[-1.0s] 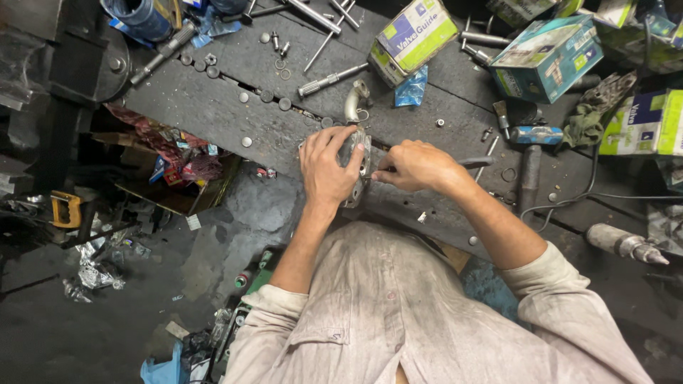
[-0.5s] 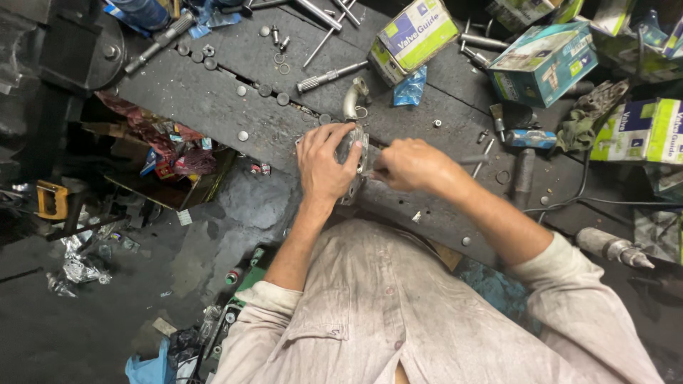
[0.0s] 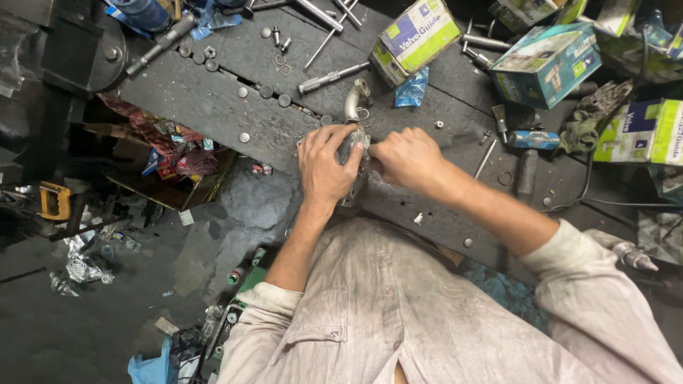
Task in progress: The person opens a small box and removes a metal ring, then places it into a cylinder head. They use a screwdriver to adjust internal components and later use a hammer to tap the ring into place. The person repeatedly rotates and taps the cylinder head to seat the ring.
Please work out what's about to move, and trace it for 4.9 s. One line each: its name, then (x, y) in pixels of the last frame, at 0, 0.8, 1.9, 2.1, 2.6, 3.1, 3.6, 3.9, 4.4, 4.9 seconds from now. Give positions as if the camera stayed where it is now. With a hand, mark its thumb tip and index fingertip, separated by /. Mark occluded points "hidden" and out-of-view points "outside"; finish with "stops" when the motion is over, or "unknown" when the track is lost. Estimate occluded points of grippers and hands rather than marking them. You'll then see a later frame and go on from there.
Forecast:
long metal scraper tool: (422, 149) (425, 159) (429, 153) (440, 155) (427, 160) (426, 175) (428, 180) stops
right hand: (375, 166)/(384, 158) (372, 171)/(385, 165) (375, 177)/(387, 171) (383, 172)/(396, 168) (374, 172)/(383, 165) (378, 169)/(391, 168) (375, 177)/(384, 172) (378, 171)/(388, 167) (373, 173)/(386, 175) (376, 170)/(391, 169)

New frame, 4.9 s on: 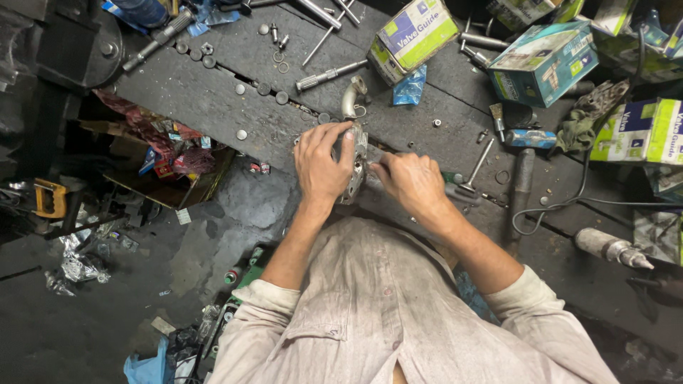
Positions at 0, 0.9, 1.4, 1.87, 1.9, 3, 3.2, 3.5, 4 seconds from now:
long metal scraper tool: (423, 182) (413, 195) (411, 199) (414, 188) (414, 188) (411, 189) (442, 163) (417, 186) (413, 199)
right hand: (373, 169)/(388, 168) (368, 168)/(380, 174) (369, 168)/(379, 175) (375, 169)/(380, 166) (374, 169)/(379, 167) (366, 170)/(375, 172) (431, 126)/(419, 145) (375, 167)/(380, 163) (369, 168)/(384, 178)

